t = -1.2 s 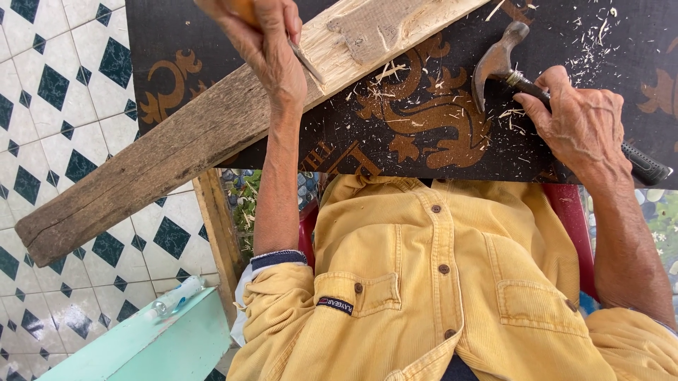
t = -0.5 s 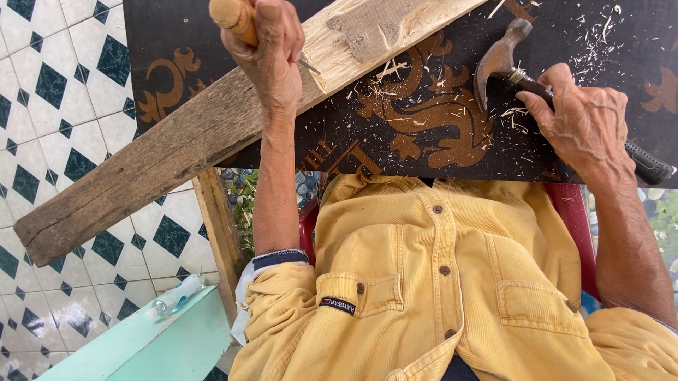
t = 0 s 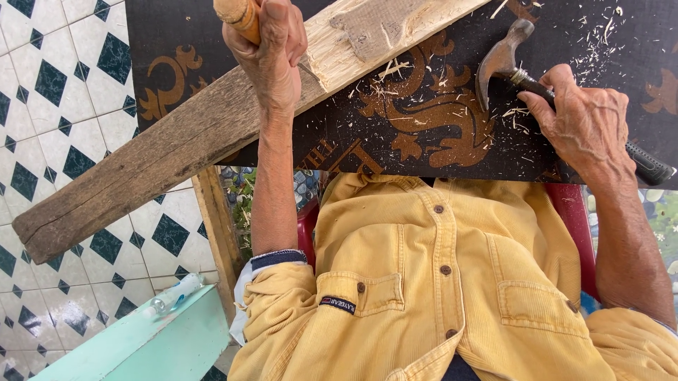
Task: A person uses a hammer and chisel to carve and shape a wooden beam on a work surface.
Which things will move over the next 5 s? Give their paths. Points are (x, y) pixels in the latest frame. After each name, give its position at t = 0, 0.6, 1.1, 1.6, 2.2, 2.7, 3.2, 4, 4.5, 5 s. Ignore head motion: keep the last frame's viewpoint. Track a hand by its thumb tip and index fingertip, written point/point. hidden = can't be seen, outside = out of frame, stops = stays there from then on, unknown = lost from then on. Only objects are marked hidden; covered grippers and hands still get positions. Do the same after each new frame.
claw hammer with black grip: (546, 95) (543, 93) (515, 90) (414, 21) outside outside outside (516, 87) (602, 41) outside
chisel with wooden handle: (265, 37) (274, 35) (300, 38) (306, 39) (303, 38) (299, 34) (303, 29) (279, 51) (314, 35) (311, 26)
left hand: (280, 13)/(286, 36) (295, 28)/(283, 12) (339, 11)/outside (339, 25)/(328, 53) (338, 21)/(345, 16) (337, 15)/(344, 8) (341, 16)/outside (314, 31)/(323, 15) (348, 20)/(360, 20) (341, 18)/(355, 11)
right hand: (524, 94)/(552, 87) (524, 94)/(552, 86) (510, 103)/(525, 91) (390, 30)/(417, 19) outside unknown

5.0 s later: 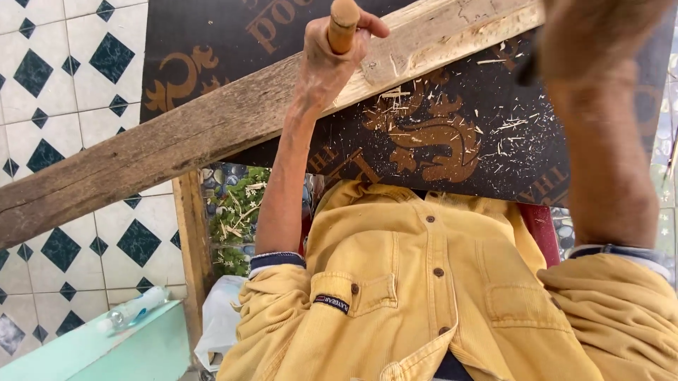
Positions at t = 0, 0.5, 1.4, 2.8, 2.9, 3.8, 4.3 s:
claw hammer with black grip: (551, 42) (431, 27) (494, 129) (433, 36) (426, 26) (509, 128) (511, 127)
chisel with wooden handle: (340, 40) (343, 43) (264, 76) (325, 45) (332, 40) (243, 73) (271, 67)
left hand: (367, 37)/(381, 32) (375, 35)/(380, 35) (289, 53)/(291, 44) (355, 33)/(363, 28) (355, 35)/(347, 40) (271, 51)/(280, 43) (292, 51)/(289, 46)
right hand: (523, 66)/(524, 15) (465, 41)/(472, 44) (473, 126)/(493, 131) unknown

